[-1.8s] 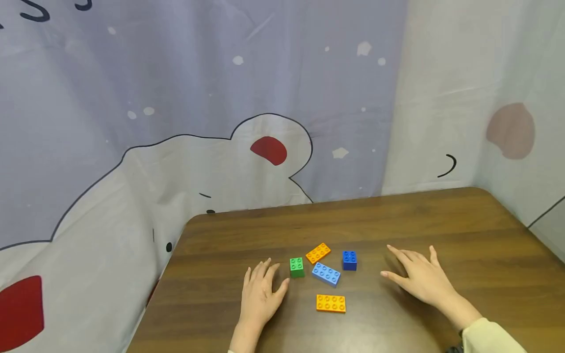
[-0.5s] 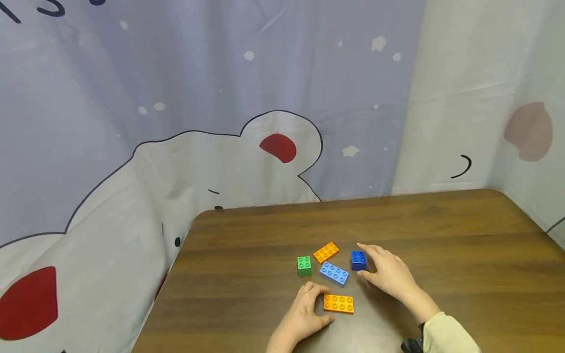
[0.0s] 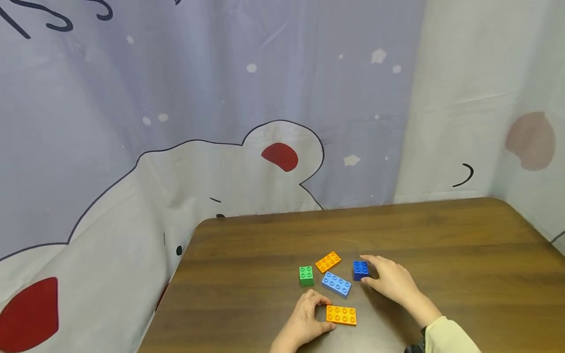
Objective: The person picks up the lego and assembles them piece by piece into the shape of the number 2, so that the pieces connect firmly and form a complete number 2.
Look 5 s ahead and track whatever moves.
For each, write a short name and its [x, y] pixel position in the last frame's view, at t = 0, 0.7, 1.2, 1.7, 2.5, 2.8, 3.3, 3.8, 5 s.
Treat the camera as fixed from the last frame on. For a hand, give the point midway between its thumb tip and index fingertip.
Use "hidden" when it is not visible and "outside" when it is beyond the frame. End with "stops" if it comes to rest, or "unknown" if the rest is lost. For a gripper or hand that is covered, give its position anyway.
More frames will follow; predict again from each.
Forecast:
dark blue square lego brick: [361, 270] [362, 270] [355, 274] [346, 286] [338, 302] [338, 303] stops
right hand: [356, 266] [357, 267] [351, 273] [342, 287] [335, 300] stops

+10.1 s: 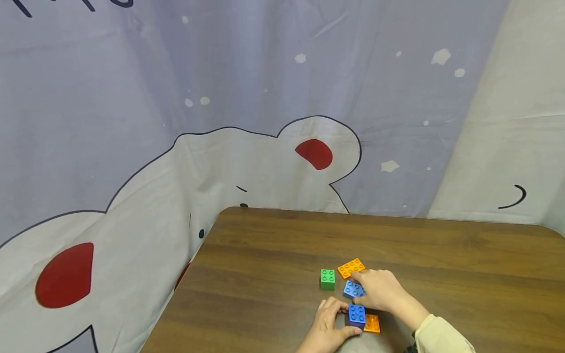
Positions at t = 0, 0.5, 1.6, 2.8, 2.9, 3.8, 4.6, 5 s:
light blue flat lego plate: [357, 290] [358, 290] [369, 291] [367, 310] stops
right hand: [349, 289] [349, 289] [360, 289] [358, 310] stops

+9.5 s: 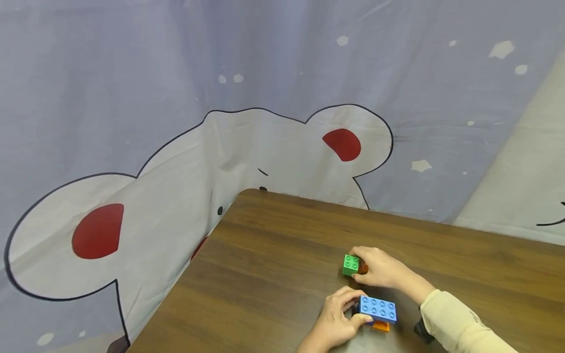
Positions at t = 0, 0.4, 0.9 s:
green square lego brick: [350, 265] [360, 267] [373, 269]
right hand: [347, 266] [356, 269] [370, 271]

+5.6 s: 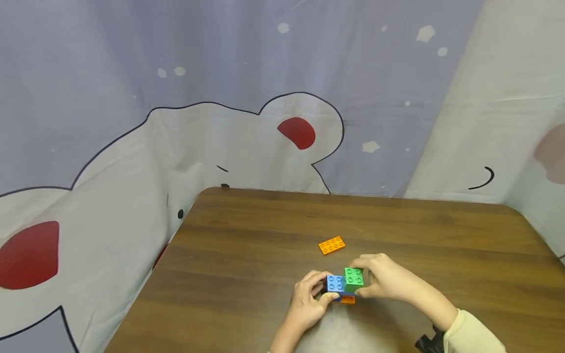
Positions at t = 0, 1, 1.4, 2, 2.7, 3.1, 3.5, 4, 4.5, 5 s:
orange flat lego plate: [332, 245] [332, 245] [332, 245] [332, 245] [332, 246] [331, 246] [331, 246] [337, 250] [344, 253] [360, 251]
right hand: [348, 281] [347, 280] [348, 256] [332, 239] [330, 243] [328, 246] [328, 246] [334, 250] [341, 255] [358, 255]

